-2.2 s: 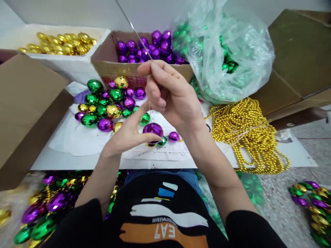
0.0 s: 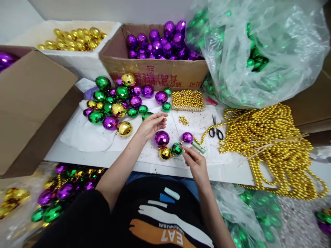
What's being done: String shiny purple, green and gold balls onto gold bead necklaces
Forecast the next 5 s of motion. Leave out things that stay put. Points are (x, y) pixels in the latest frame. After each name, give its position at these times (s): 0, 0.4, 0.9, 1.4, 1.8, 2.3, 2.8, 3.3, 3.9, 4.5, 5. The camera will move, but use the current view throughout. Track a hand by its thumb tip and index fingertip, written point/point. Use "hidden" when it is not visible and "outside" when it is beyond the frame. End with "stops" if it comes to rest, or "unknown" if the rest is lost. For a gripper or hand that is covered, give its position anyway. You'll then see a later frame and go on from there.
long metal needle: (177, 130) (167, 145) (165, 142) (156, 128) (161, 125) (167, 128) (161, 145) (162, 153) (156, 144) (149, 143) (147, 142)
large green faceted ball: (147, 116) (147, 116) (147, 116) (147, 116) (148, 117) (149, 119) (148, 127) (148, 133) stops
small gold bead: (165, 118) (157, 122) (156, 127) (159, 130) (163, 133) hidden hidden hidden hidden hidden hidden
left hand: (165, 117)/(166, 115) (156, 120)/(157, 119) (157, 126)/(159, 124) (153, 124)/(159, 126) (151, 122)/(154, 119) (153, 123)/(146, 114) (139, 123)/(149, 124) (139, 129)/(150, 129) (139, 131)/(150, 131) stops
right hand: (183, 152)/(179, 146) (177, 158)/(172, 153) (174, 157)/(169, 153) (161, 137)/(158, 139) (172, 135)/(170, 134) (188, 136)/(186, 134) (186, 146)/(196, 136) (179, 146)/(188, 136) (176, 149)/(170, 147) (162, 149)/(154, 147) (154, 150)/(146, 146)

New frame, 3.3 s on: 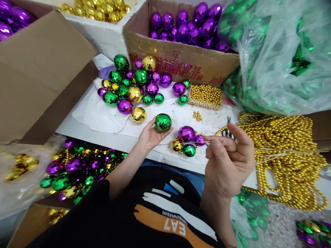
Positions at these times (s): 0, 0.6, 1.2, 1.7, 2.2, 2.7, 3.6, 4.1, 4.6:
long metal needle: (190, 143) (186, 133) (176, 130) (171, 130) (169, 127) (145, 78) (281, 15) (220, 109) (218, 111)
large green faceted ball: (163, 123) (161, 124) (161, 124) (162, 125) (166, 126) (169, 104) (170, 114) (180, 124) (180, 124)
gold bead necklace with small colored balls: (189, 150) (189, 150) (189, 150) (189, 150) (189, 150) (189, 150) (195, 146) (186, 148) (186, 148)
left hand: (156, 117)/(166, 119) (154, 119)/(164, 120) (154, 119)/(165, 121) (156, 121)/(166, 121) (159, 121)/(170, 122) (157, 79)/(165, 85) (182, 118)/(181, 114) (193, 106)/(196, 109) (190, 107)/(194, 108)
right hand: (213, 138)/(225, 129) (207, 141)/(205, 137) (187, 139)/(183, 135) (176, 139)/(171, 133) (175, 132)/(169, 130) (183, 116)/(181, 112) (231, 82)/(219, 89) (214, 122)/(210, 124) (214, 126)/(209, 127)

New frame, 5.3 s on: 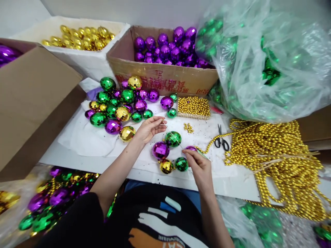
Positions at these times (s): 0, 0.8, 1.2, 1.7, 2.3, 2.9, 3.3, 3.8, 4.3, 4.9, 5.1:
long metal needle: (174, 138) (169, 135) (139, 123) (158, 60) (135, 111) (152, 127) (125, 106) (162, 130) (142, 147) (133, 148) (136, 147)
large gold faceted ball: (127, 134) (127, 134) (127, 134) (131, 133) (129, 129) (138, 132) (146, 130) (143, 131) (142, 133) stops
small gold bead: (164, 122) (168, 132) hidden hidden hidden hidden hidden hidden hidden hidden hidden
left hand: (162, 120)/(163, 119) (168, 126)/(169, 128) (150, 128)/(152, 131) (137, 138)/(134, 125) (112, 124)/(132, 125) (123, 130)/(136, 128) (107, 128)/(125, 111) (132, 131)/(143, 127) (131, 132)/(141, 129) (132, 134)/(142, 130) (133, 134)/(144, 130)
right hand: (186, 153)/(182, 151) (173, 143)/(171, 138) (161, 139)/(159, 143) (179, 99)/(171, 104) (164, 126)/(168, 128) (167, 138)/(171, 142) (162, 133)/(166, 134) (188, 126)/(194, 134) (164, 150)/(161, 151) (143, 153)/(136, 156) (142, 150)/(135, 151)

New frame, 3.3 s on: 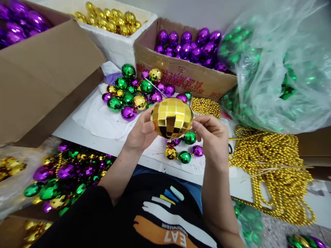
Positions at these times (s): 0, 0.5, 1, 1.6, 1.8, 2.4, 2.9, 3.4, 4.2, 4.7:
long metal needle: (160, 92) (193, 119) (176, 130) (166, 131) (165, 131) (164, 130) (161, 130) (159, 128) (171, 58) outside
large gold faceted ball: (172, 118) (158, 121) (156, 123) (157, 124) (158, 125) (158, 125) (157, 125) (158, 125) (185, 107) (165, 126)
gold bead necklace with small colored balls: (185, 157) (185, 157) (185, 157) (185, 157) (185, 157) (185, 157) (185, 157) (185, 157) (185, 157) (190, 163)
left hand: (150, 107)/(159, 96) (151, 118)/(160, 117) (149, 120)/(158, 119) (150, 121)/(158, 120) (151, 122)/(160, 120) (151, 122)/(159, 120) (149, 123)/(157, 121) (150, 123)/(158, 121) (189, 66)/(196, 77) (186, 119)/(187, 95)
right hand: (191, 122)/(192, 124) (223, 118)/(225, 126) (197, 136)/(197, 135) (172, 136)/(170, 137) (169, 135)/(166, 134) (169, 134)/(166, 134) (166, 134)/(162, 135) (163, 132)/(160, 133) (188, 104)/(187, 87) (182, 62)/(173, 77)

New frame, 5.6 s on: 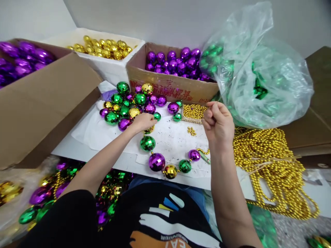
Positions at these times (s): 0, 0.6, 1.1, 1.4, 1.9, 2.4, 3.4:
long metal needle: (222, 72) outside outside outside (254, 136) (216, 135) (173, 146)
large gold faceted ball: (148, 128) (158, 132) (156, 133) (154, 134) (155, 130) stops
gold bead necklace with small colored balls: (185, 166) (192, 163) (201, 144) (200, 143) (196, 144) stops
small gold bead: hidden hidden hidden hidden hidden (172, 120) (163, 132)
left hand: (156, 120)/(152, 124) (166, 129)/(163, 130) (166, 129)/(160, 131) (167, 134)/(159, 133) (188, 126)/(191, 128) (174, 119)/(173, 118) (162, 131)/(163, 128)
right hand: (214, 101)/(209, 106) (316, 114)/(319, 118) outside (299, 145)/(299, 145) (240, 148)/(234, 149) (213, 150)/(207, 148) (185, 160)/(180, 159)

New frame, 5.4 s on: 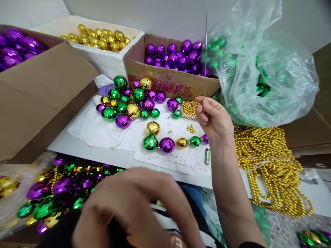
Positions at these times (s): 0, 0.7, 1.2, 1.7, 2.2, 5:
long metal needle: (206, 55) (242, 39) (229, 41) (223, 42) (327, 28) (221, 113)
large gold faceted ball: (153, 128) (153, 128) (153, 128) (153, 128) (160, 132) (146, 136)
left hand: outside (168, 127)/(169, 127) (176, 132)/(182, 125) (181, 135)/(179, 137) (170, 122)/(170, 125) (207, 244)/outside
right hand: (203, 97)/(195, 100) (229, 90)/(224, 87) (218, 89)/(212, 89) (214, 90)/(209, 91) (262, 87)/(259, 84) (215, 139)/(213, 136)

